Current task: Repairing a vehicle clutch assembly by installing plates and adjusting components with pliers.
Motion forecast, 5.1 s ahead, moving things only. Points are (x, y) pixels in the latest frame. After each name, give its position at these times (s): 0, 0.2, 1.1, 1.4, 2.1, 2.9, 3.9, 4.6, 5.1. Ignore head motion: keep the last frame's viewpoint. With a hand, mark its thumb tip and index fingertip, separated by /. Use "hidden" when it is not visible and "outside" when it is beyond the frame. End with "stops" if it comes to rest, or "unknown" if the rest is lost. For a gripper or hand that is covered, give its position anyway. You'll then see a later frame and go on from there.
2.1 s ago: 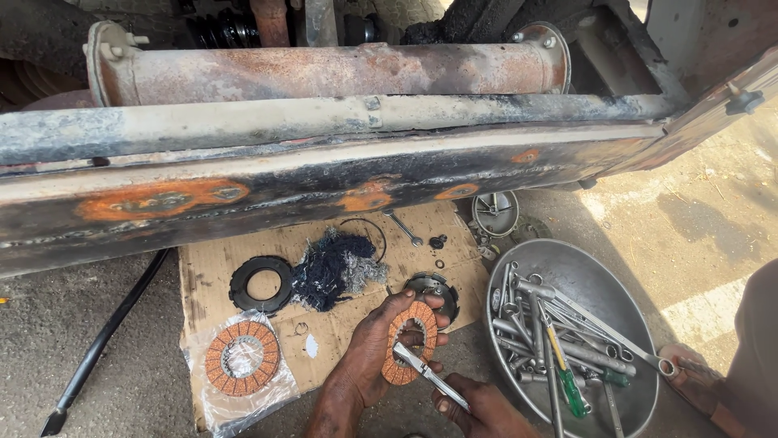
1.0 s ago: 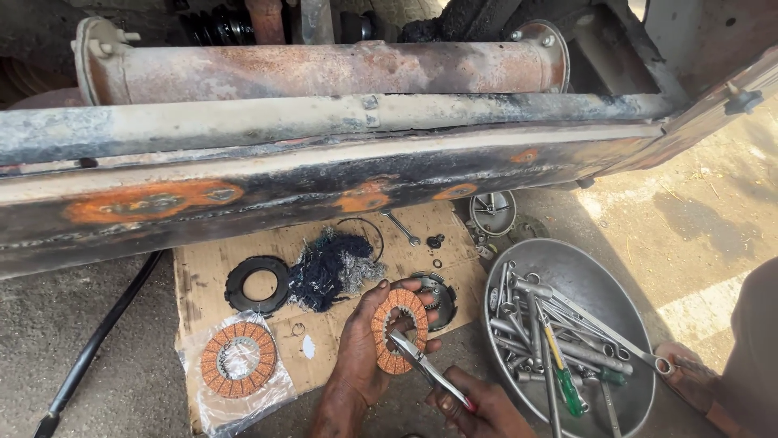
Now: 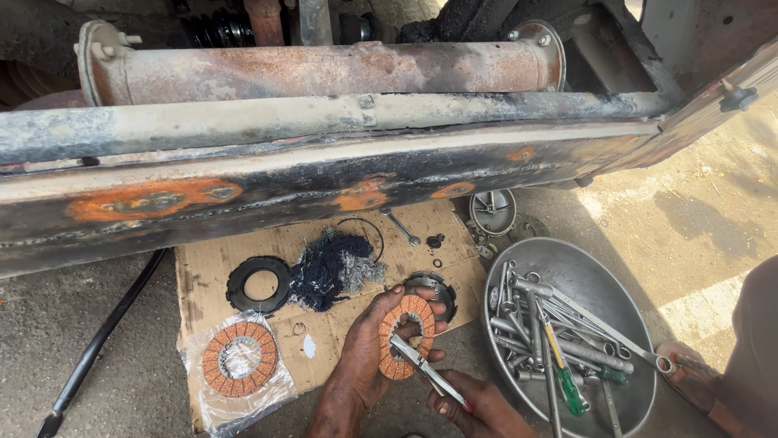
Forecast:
red-handled pliers: (429, 371) (430, 372) (424, 383) (546, 342) (547, 355) stops
orange friction plate: (406, 337) (408, 336) (399, 332) (387, 334) (408, 332) (305, 307) (369, 332) (367, 331) (375, 334)
clutch basket with splined hub: (428, 299) (428, 299) (428, 299) (428, 299) (428, 299) (427, 298) (369, 336) stops
left hand: (394, 288)/(430, 296) (395, 288)/(430, 296) (395, 295)/(409, 293) (356, 292)/(406, 289) (380, 300)/(393, 307) (274, 285)/(282, 285) (338, 339)/(336, 306) (362, 364)/(351, 306) (357, 340)/(353, 311)
right hand: (435, 406)/(428, 388) (436, 408)/(433, 396) (431, 391)/(441, 392) (537, 354)/(555, 351) (495, 337)/(499, 332) (431, 294)/(444, 290) (398, 319)/(397, 315) (383, 353)/(374, 316) (426, 362)/(401, 327)

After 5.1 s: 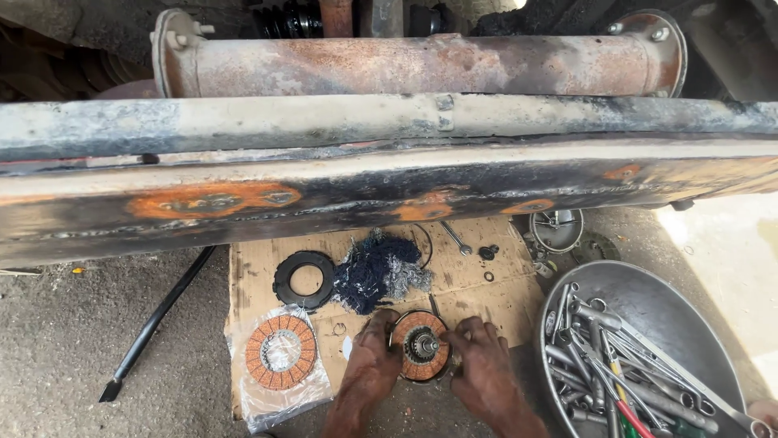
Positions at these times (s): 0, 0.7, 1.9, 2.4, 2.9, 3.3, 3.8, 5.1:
orange friction plate: (421, 346) (405, 351) (405, 351) (405, 351) (405, 351) (405, 351) (405, 351) hidden
steel clutch plate: (305, 280) (302, 272) (376, 289) (444, 278) (432, 296) (419, 314) (423, 326) (413, 348)
steel clutch plate: hidden hidden (373, 319) hidden hidden hidden hidden (341, 433)
left hand: (397, 344)/(395, 313) (322, 293)/(302, 268) (359, 307)/(353, 289) (401, 290)/(405, 283) (429, 313)/(435, 296) (377, 294)/(381, 294) (377, 296)/(388, 304) (376, 415)/(373, 349)
right hand: (469, 376)/(443, 335) (476, 358)/(465, 334) (399, 298)/(407, 270) (475, 269)/(483, 250) (473, 259)/(472, 239) (453, 302)/(463, 286) (455, 314)/(475, 298) (450, 341)/(450, 341)

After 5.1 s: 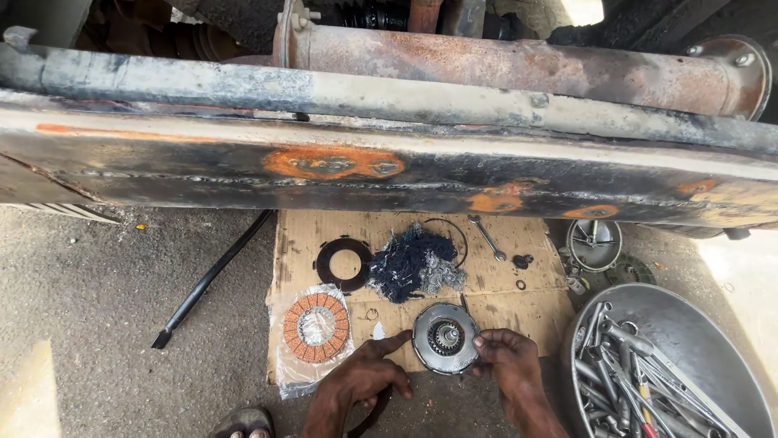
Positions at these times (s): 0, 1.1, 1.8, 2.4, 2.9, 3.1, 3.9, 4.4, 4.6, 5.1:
orange friction plate: (316, 327) (303, 327) (306, 317) (456, 347) (448, 338) (447, 341) (448, 336) (448, 336) hidden hidden
steel clutch plate: (367, 408) (269, 390) (259, 368) (386, 395) (402, 403) (401, 405) (436, 395) (452, 330) (449, 335) (448, 337)
left hand: (404, 394)/(402, 336) (279, 333)/(264, 328) (276, 310)/(271, 313) (432, 339)/(425, 334) (433, 360)/(416, 327) (422, 378)/(418, 321) (424, 315)/(426, 339) (395, 338)/(397, 318) (396, 340)/(400, 320) (398, 336)/(406, 322)
right hand: (476, 340)/(476, 341) (452, 316)/(451, 306) (474, 329)/(472, 320) (479, 337)/(470, 328) (444, 362)/(456, 317) (446, 349)/(458, 329) (459, 369)/(454, 366) (484, 315)/(477, 315) (478, 324)/(474, 323) (479, 325)/(474, 325)

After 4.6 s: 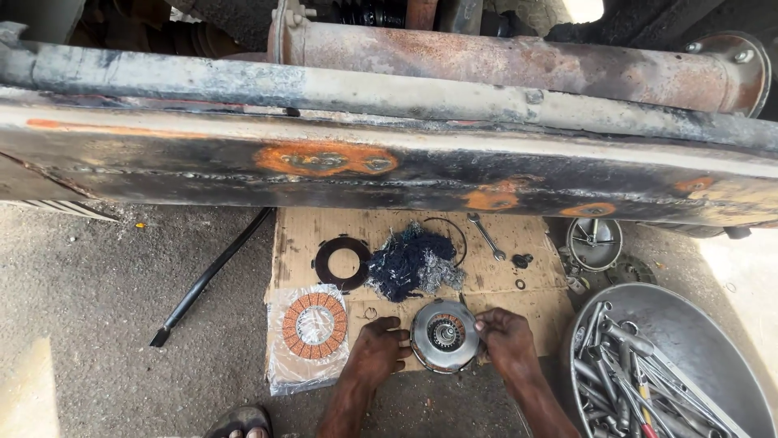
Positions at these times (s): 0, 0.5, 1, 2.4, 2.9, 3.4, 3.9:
orange friction plate: (315, 325) (315, 325) (315, 325) (356, 313) (445, 326) (448, 340) (442, 339)
left hand: (393, 342)/(397, 322) (394, 337)/(403, 323) (393, 336)/(404, 324) (340, 290)/(337, 288) (412, 325)/(415, 301) (391, 343)/(389, 310) (402, 349)/(406, 305)
right hand: (475, 324)/(471, 324) (476, 326)/(471, 326) (476, 325)/(470, 325) (477, 323)/(469, 312) (474, 325)/(465, 321) (479, 343)/(481, 331) (440, 354)/(452, 325)

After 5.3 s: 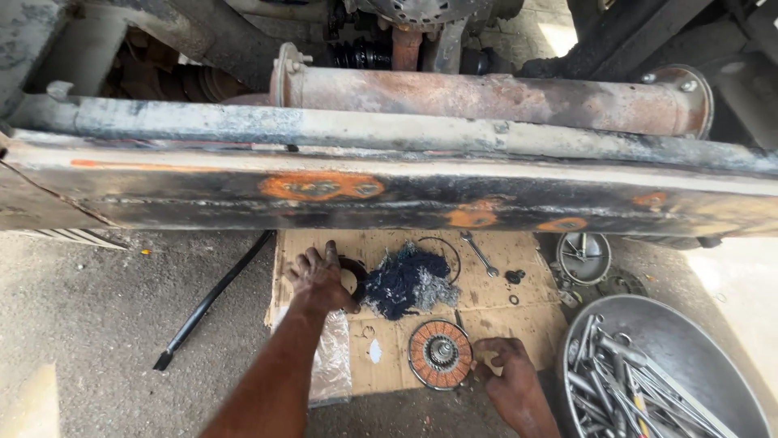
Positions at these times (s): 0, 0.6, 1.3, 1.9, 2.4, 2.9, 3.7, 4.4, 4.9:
dark tabbed clutch plate: (344, 281) (310, 264) (444, 351) (436, 355) (439, 353) (437, 355) (436, 366) (444, 360) (414, 357)
clutch basket with splined hub: (440, 353) (440, 353) (440, 353) (440, 353) (440, 353) (436, 354) (434, 368) (444, 361) (414, 357)
left hand: (357, 313)/(327, 241) (315, 252)/(301, 249) (391, 322)/(397, 313) (384, 339)/(385, 338) (402, 362)/(403, 361) (413, 368)/(404, 357) (434, 346)/(432, 326) (421, 343)/(425, 336) (397, 335)/(391, 330)
right hand: (475, 368)/(478, 348) (515, 362)/(513, 346) (482, 343)/(473, 336) (472, 346)/(466, 336) (477, 351)/(474, 341) (464, 345)/(476, 341) (454, 356)/(454, 347) (456, 346)/(451, 344) (473, 294)/(465, 283)

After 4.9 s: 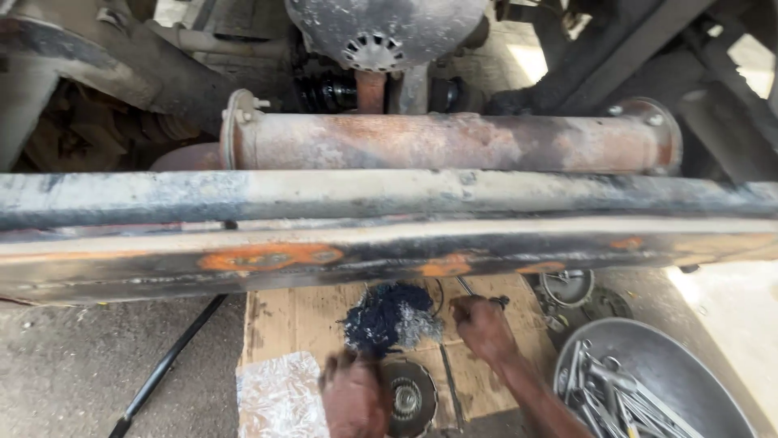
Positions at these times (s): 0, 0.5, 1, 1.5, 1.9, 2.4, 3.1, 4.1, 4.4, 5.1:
thin wire retaining ring: (422, 296) (435, 306) (481, 344) (419, 398) (410, 394) (442, 405) outside (425, 417) (420, 408) (422, 365)
dark blue thread rag: (389, 319) (360, 308) (347, 331) stops
left hand: (385, 372)/(378, 366) (353, 326)/(347, 296) (447, 331)/(457, 338) (389, 348)/(398, 339) (385, 357)/(390, 352) (437, 350)/(438, 370) outside (395, 339)/(394, 376) (370, 349)/(368, 340) (414, 343)/(423, 349)
right hand: (462, 322)/(453, 310) (472, 286)/(468, 280) (480, 383)/(486, 369) (451, 383)/(446, 384) (441, 378)/(441, 379) (486, 357)/(462, 388) outside (465, 435)/(444, 429) (454, 415)/(449, 412) (451, 375)/(459, 359)

